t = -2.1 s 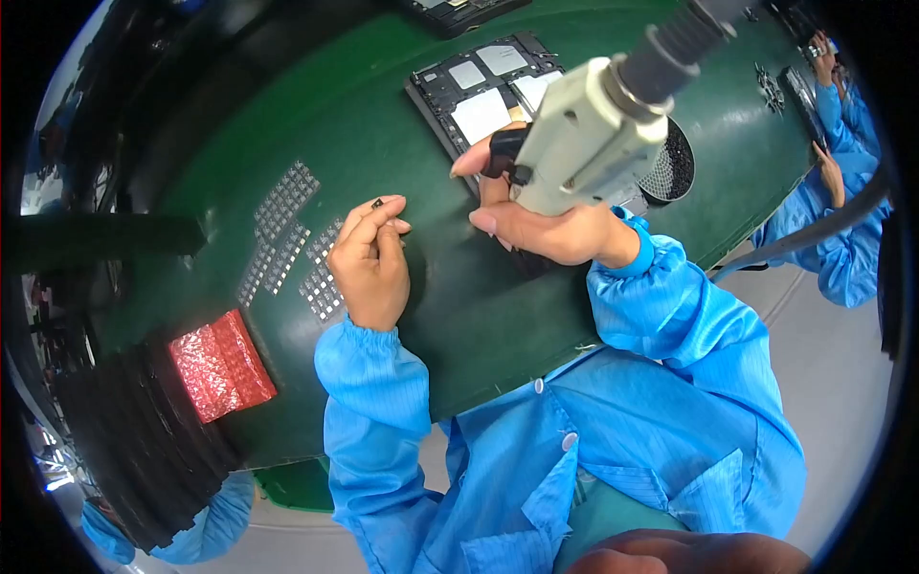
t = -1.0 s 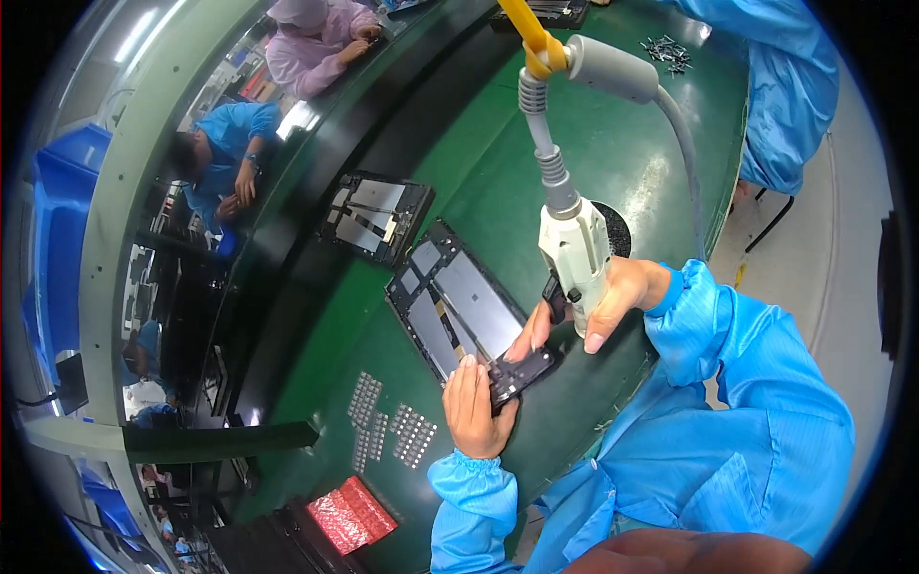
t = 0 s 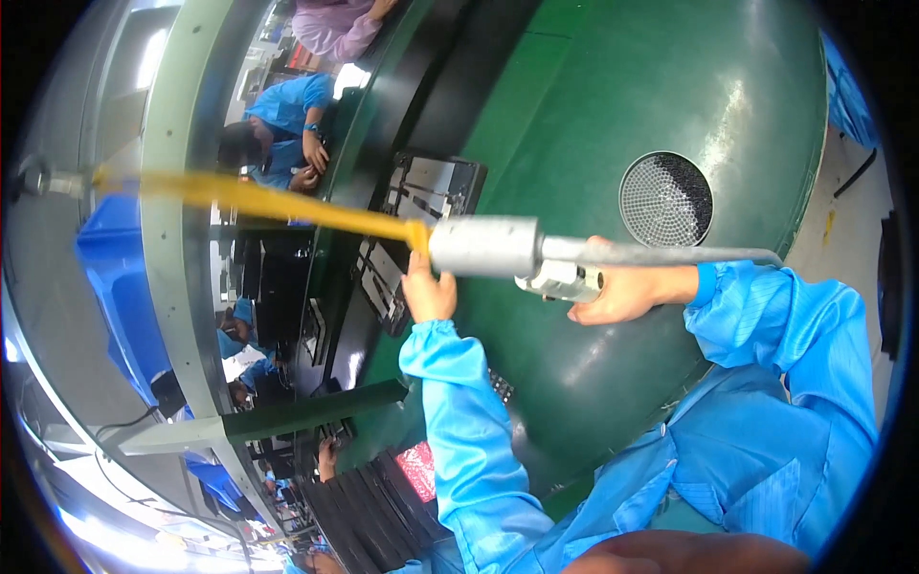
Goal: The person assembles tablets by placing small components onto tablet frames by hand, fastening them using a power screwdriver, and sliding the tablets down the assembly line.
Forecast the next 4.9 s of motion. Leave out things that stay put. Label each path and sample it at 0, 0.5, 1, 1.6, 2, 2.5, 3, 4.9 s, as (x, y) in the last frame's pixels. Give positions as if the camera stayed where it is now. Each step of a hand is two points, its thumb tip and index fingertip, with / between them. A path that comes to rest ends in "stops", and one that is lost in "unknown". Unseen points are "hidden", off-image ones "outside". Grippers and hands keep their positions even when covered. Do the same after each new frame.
white power screwdriver: (563, 280) (532, 299) (519, 254) (584, 57) (608, 104) (599, 125) (621, 159) (511, 302)
black open tablet frame: (383, 284) (389, 314) stops
black open tablet frame: (435, 194) (427, 198) (446, 226) (569, 280) (560, 281) stops
left hand: (452, 264)/(426, 249) (448, 238)/(417, 213) (471, 269)/(444, 244) (646, 377)/(605, 329) (648, 314)/(608, 272) (588, 347)/(586, 337) (540, 366)/(531, 359) (563, 356)/(554, 347)
right hand: (572, 310)/(543, 292) (570, 323)/(553, 303) (556, 295)/(552, 278) (568, 139)/(565, 119) (586, 178)/(581, 150) (584, 192)/(581, 168) (575, 227)/(559, 187) (492, 369)/(473, 337)

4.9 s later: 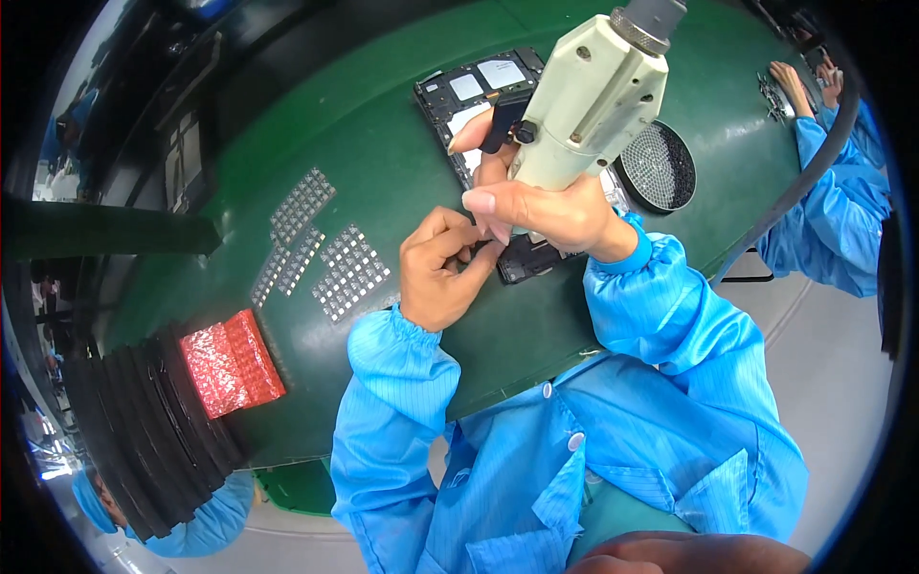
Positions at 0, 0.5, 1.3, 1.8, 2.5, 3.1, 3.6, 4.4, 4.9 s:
white power screwdriver: (589, 108) (582, 112) (536, 125) (558, 117) (679, 94) (697, 75) (689, 80) (576, 72) (564, 83)
clear sheet of small components: (350, 273) (350, 273) (350, 273) (350, 273) (421, 266) (397, 267) (388, 253) (343, 268) (343, 268)
left hand: (492, 248)/(491, 231) (493, 251)/(483, 236) (472, 222)/(461, 216) (422, 235)/(409, 210) (403, 264)/(377, 238) (386, 247)/(375, 248) (405, 239)/(395, 233) (414, 218)/(407, 215) (422, 219)/(414, 216)
right hand: (472, 195)/(457, 137) (468, 201)/(453, 141) (451, 209)/(435, 156) (464, 195)/(453, 144) (588, 143)/(574, 79) (644, 95)/(645, 72) (641, 100)/(641, 77) (481, 154)/(472, 104) (475, 161)/(464, 114)

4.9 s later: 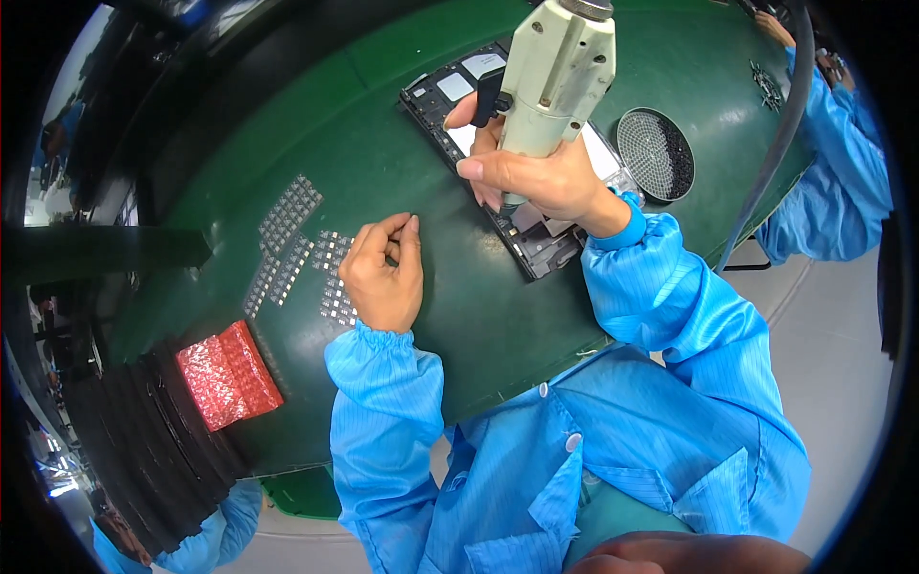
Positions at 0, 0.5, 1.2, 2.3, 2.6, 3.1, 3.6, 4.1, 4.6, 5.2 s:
white power screwdriver: (556, 79) (541, 131) (679, 76) (496, 164) (483, 163) (648, 62) (695, 59) (682, 57) (728, 88) (680, 105)
black open tablet frame: (503, 155) (503, 155) (499, 156) (228, 118) stops
black open tablet frame: outside outside outside outside outside (577, 76) (536, 159) (504, 156) stops
left hand: (412, 222)/(405, 219) (405, 220)/(398, 215) (549, 264)/(542, 221) (467, 33)/outside (398, 29)/outside (477, 207)/(494, 142) (542, 280)/(551, 233) (487, 245)/(499, 220) (425, 235)/(430, 221) (500, 224)/(491, 216)
right hand: (464, 164)/(451, 115) (460, 202)/(450, 155) (617, 120)/(597, 63) (533, 229)/(498, 182) (508, 235)/(487, 166) (621, 110)/(609, 61) (647, 80)/(649, 64) (636, 79)/(637, 63) (655, 89)/(653, 48) (556, 172)/(548, 108)

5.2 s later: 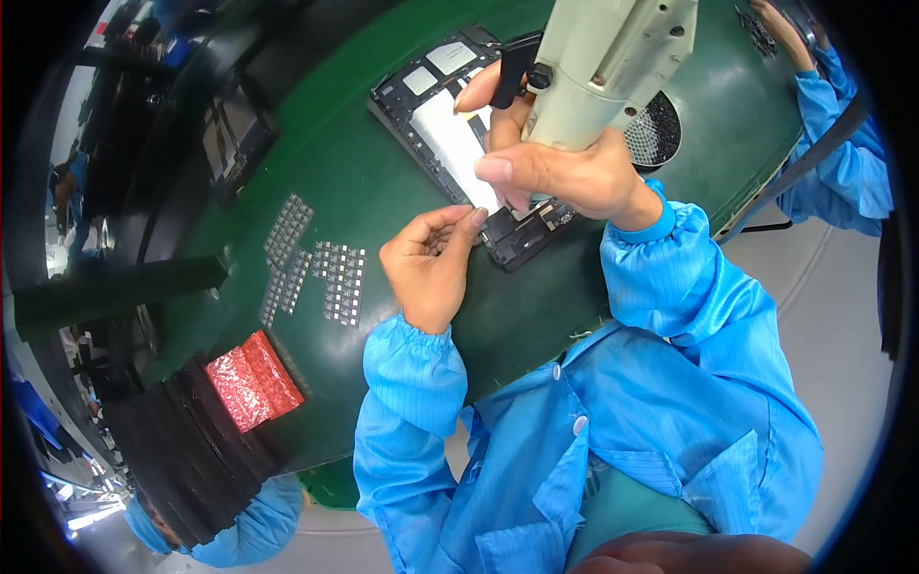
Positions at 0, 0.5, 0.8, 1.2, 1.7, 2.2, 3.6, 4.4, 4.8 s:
white power screwdriver: (610, 60) (566, 69) (494, 86) (485, 94) (507, 116) (608, 71) (633, 16) (442, 67) (458, 69)
clear sheet of small components: (339, 280) (339, 280) (339, 280) (339, 280) (339, 280) (381, 268) (378, 278) (386, 260) (368, 265)
left hand: (476, 215)/(468, 208) (467, 209)/(456, 200) (462, 207)/(453, 199) (464, 207)/(457, 206) (459, 211)/(457, 209) (377, 269)/(339, 245) (355, 265)/(346, 246) (414, 254)/(405, 253) (380, 235)/(371, 222)
right hand: (479, 165)/(465, 100) (449, 179)/(433, 106) (426, 200)/(404, 141) (420, 205)/(403, 154) (428, 214)/(411, 178) (478, 159)/(459, 97) (591, 57)/(589, 34) (398, 179)/(378, 127) (401, 173)/(386, 131)

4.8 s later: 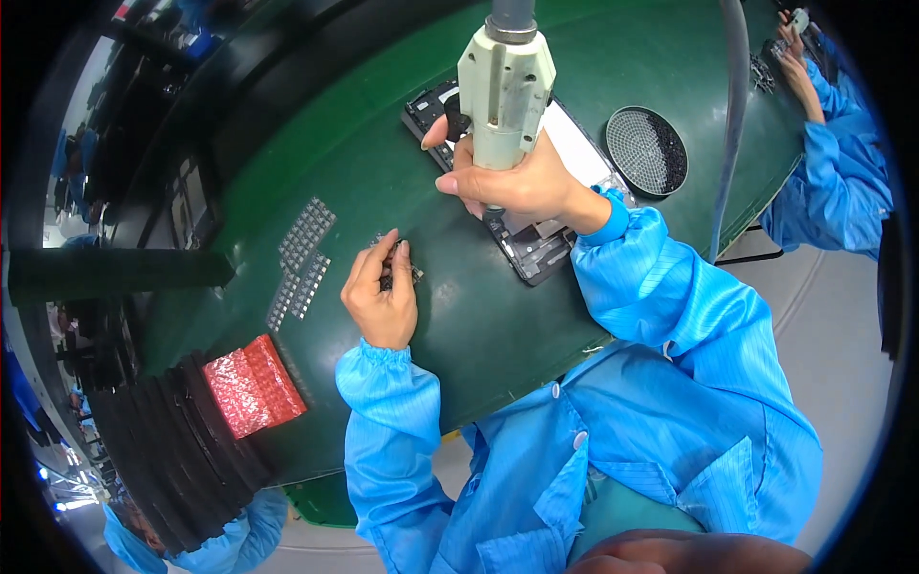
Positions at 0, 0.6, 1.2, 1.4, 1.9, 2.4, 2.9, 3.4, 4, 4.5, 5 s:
white power screwdriver: (505, 93) (496, 112) (625, 75) (573, 96) (489, 144) (473, 164) (477, 138) (676, 26) (657, 45) (645, 49) (682, 84)
black open tablet frame: (514, 175) (514, 175) (503, 155) (440, 97) (348, 59) (273, 125) stops
black open tablet frame: hidden hidden outside outside outside outside outside (519, 163) (523, 180) stops
left hand: (403, 246)/(394, 233) (380, 252)/(377, 239) (547, 268)/(540, 222) (478, 190)/(462, 150) (388, 90)/(364, 74) (515, 25)/outside (460, 10)/outside (518, 266)/(524, 216) (559, 292)/(558, 243) (489, 257)/(485, 228) (501, 259)/(493, 252)
right hand: (444, 183)/(431, 142) (442, 197)/(425, 154) (558, 119)/(554, 83) (537, 141)/(533, 94) (508, 182)/(496, 163) (496, 201)/(487, 122) (503, 172)/(498, 114) (637, 68)/(633, 47) (615, 79)/(613, 58) (606, 84)/(603, 63) (624, 88)/(625, 53)

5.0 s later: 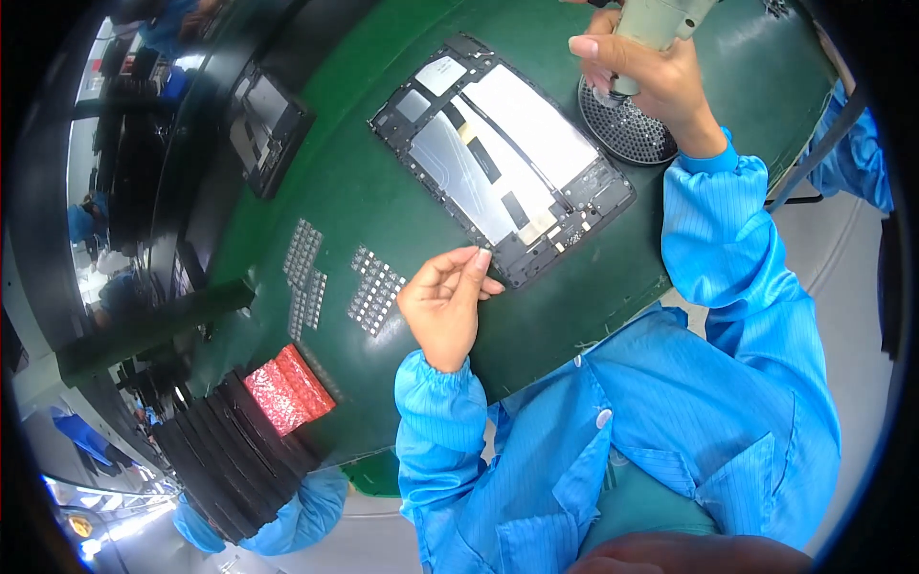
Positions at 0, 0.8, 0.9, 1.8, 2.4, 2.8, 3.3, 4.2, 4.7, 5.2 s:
white power screwdriver: (661, 22) (611, 70) (603, 72) (443, 127) (553, 42) (678, 5) outside (476, 115) (476, 130) (502, 169)
clear sheet of small components: (375, 290) (375, 290) (375, 290) (375, 290) (375, 290) (397, 292) (395, 296) (363, 299) stops
left hand: (482, 256)/(476, 248) (487, 232)/(476, 227) (487, 233)/(476, 227) (499, 258)/(488, 238) (421, 257)/(404, 237) (393, 277)/(364, 265) (380, 277)/(364, 263) (430, 257)/(420, 258) (406, 249)/(398, 241) (393, 254)/(385, 244)
right hand: (580, 43)/outside (477, 185)/(454, 114) (470, 192)/(447, 122) (407, 230)/(385, 191) (451, 149)/(428, 85) (598, 51)/(601, 25) (573, 56)/(566, 28) (426, 240)/(394, 182) (427, 239)/(401, 193) (439, 255)/(415, 221)

